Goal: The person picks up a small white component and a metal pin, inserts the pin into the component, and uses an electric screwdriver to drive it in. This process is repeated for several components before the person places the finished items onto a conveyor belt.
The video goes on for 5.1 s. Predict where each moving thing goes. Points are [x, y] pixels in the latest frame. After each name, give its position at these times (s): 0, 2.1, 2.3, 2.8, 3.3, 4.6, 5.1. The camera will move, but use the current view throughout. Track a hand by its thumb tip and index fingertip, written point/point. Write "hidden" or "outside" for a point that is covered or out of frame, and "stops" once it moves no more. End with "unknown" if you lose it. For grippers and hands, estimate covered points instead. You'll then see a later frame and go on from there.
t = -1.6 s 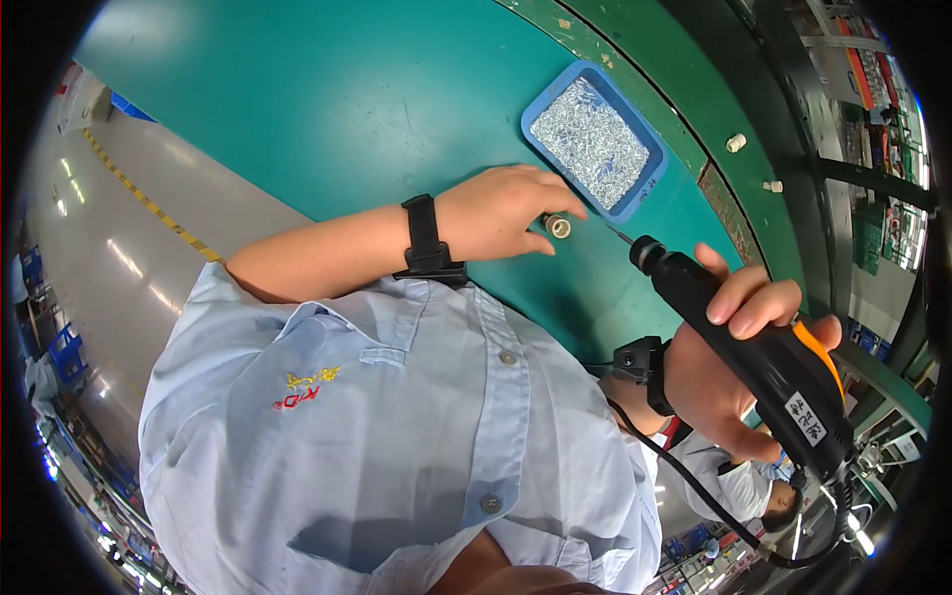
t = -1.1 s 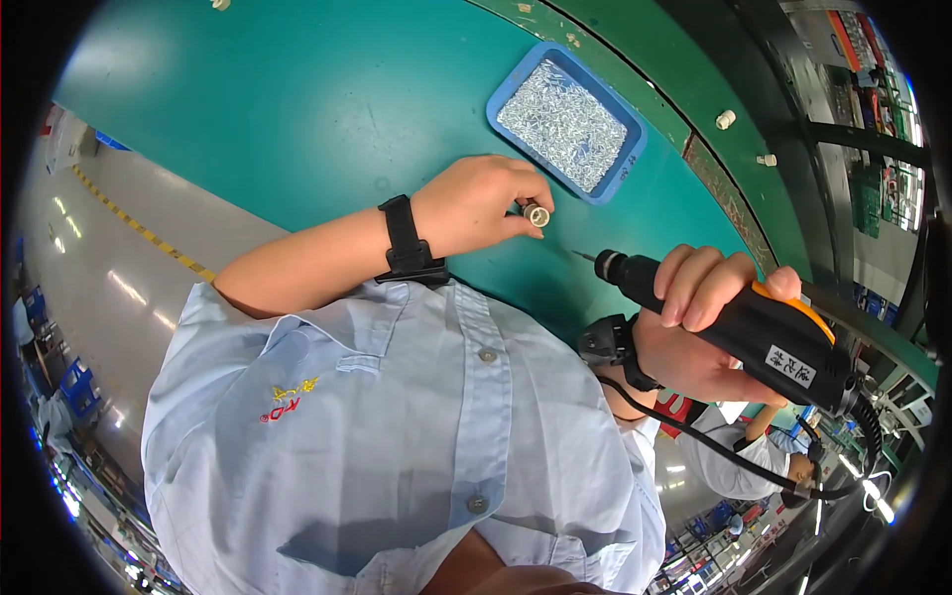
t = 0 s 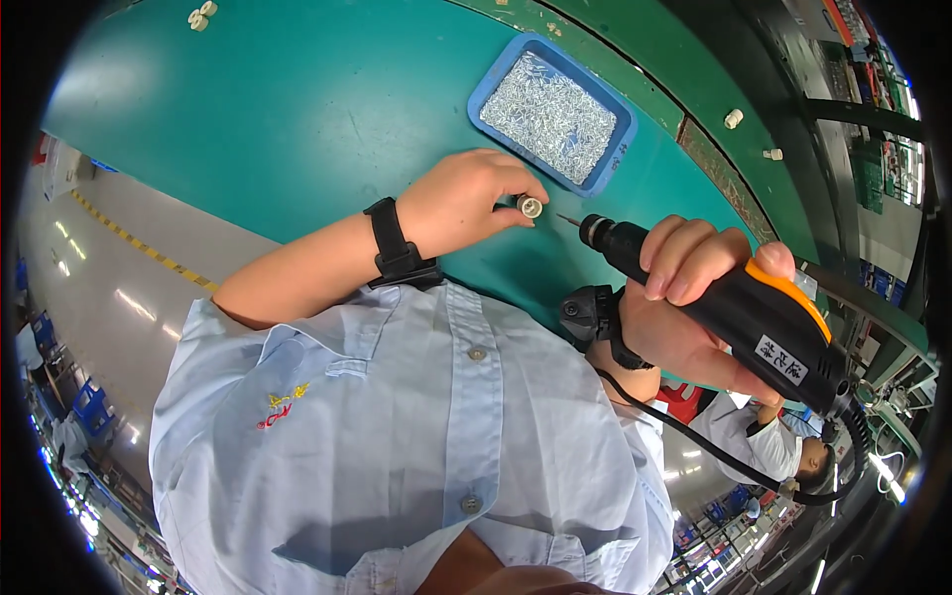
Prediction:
black and orange electric screwdriver: [721, 302] [715, 307] [716, 308] [726, 330] [701, 314] [692, 301] [756, 334]
small white cylindrical component: [530, 207] [520, 187] [521, 181] [540, 223] stops
small metal insert: [519, 201] [513, 209] [514, 205] [531, 215] stops
left hand: [528, 217]/[539, 200] [520, 174]/[537, 181] [525, 174]/[538, 178] [537, 231]/[545, 216] [535, 234]/[548, 214] [540, 239]/[551, 218] [554, 202]/[578, 188]
right hand: [774, 419]/[783, 246] [759, 417]/[758, 240] [755, 416]/[758, 247] [754, 432]/[764, 276] [740, 414]/[733, 258] [734, 415]/[696, 246] [779, 453]/[822, 287]

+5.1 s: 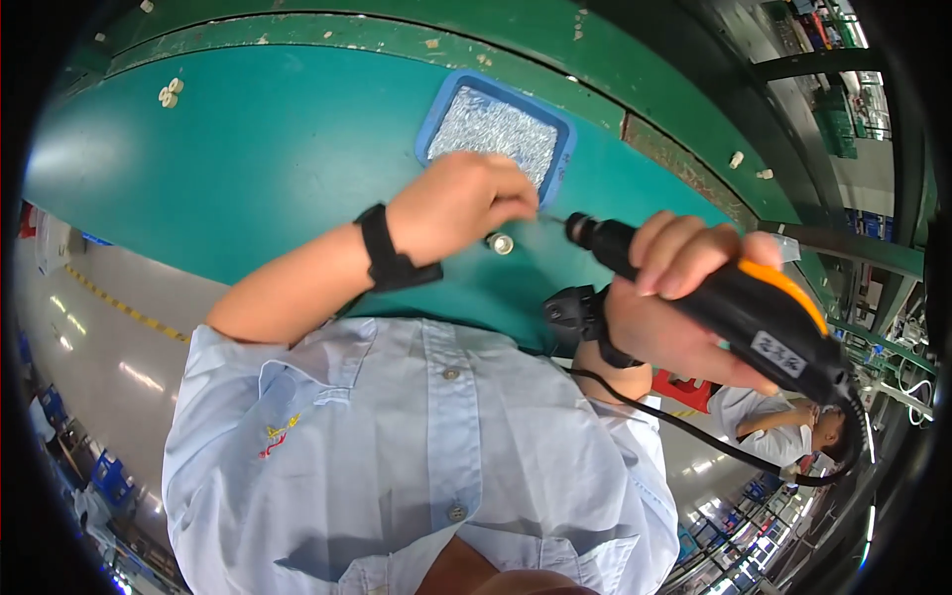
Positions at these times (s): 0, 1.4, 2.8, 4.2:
black and orange electric screwdriver: [714, 297] [656, 317] [666, 335] [712, 335]
left hand: [511, 218]/[531, 201] [506, 261]/[509, 243] [513, 262]/[505, 244] [512, 268]/[514, 241]
right hand: [772, 411]/[768, 233] [635, 403]/[595, 247] [638, 408]/[619, 258] [735, 432]/[758, 246]

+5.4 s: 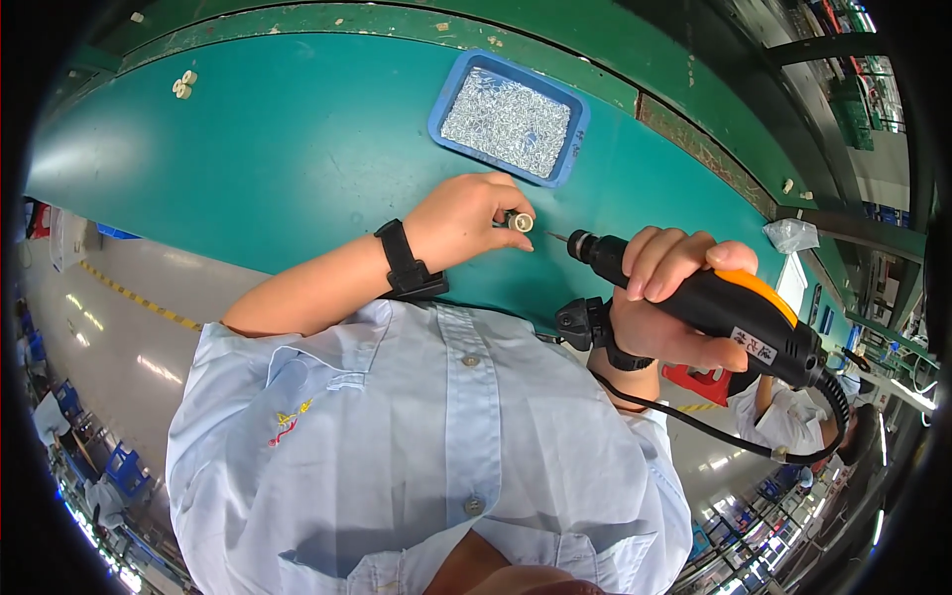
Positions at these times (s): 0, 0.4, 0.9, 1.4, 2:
black and orange electric screwdriver: [699, 300] [705, 301] [691, 350] [690, 305] [690, 305]
small white cylindrical component: [522, 222] [518, 181] [492, 150] [327, 188] hidden
small metal insert: [509, 219] [512, 224] [512, 224] [522, 210] [663, 225]
left hand: [522, 245]/[529, 218] [528, 200]/[538, 182] [481, 136]/[507, 142] [343, 191]/[346, 179] [311, 266]/[320, 271]
right hand: [737, 388]/[718, 248] [733, 396]/[714, 260] [750, 319]/[672, 257] [527, 221]/[518, 199] [673, 214]/[663, 212]

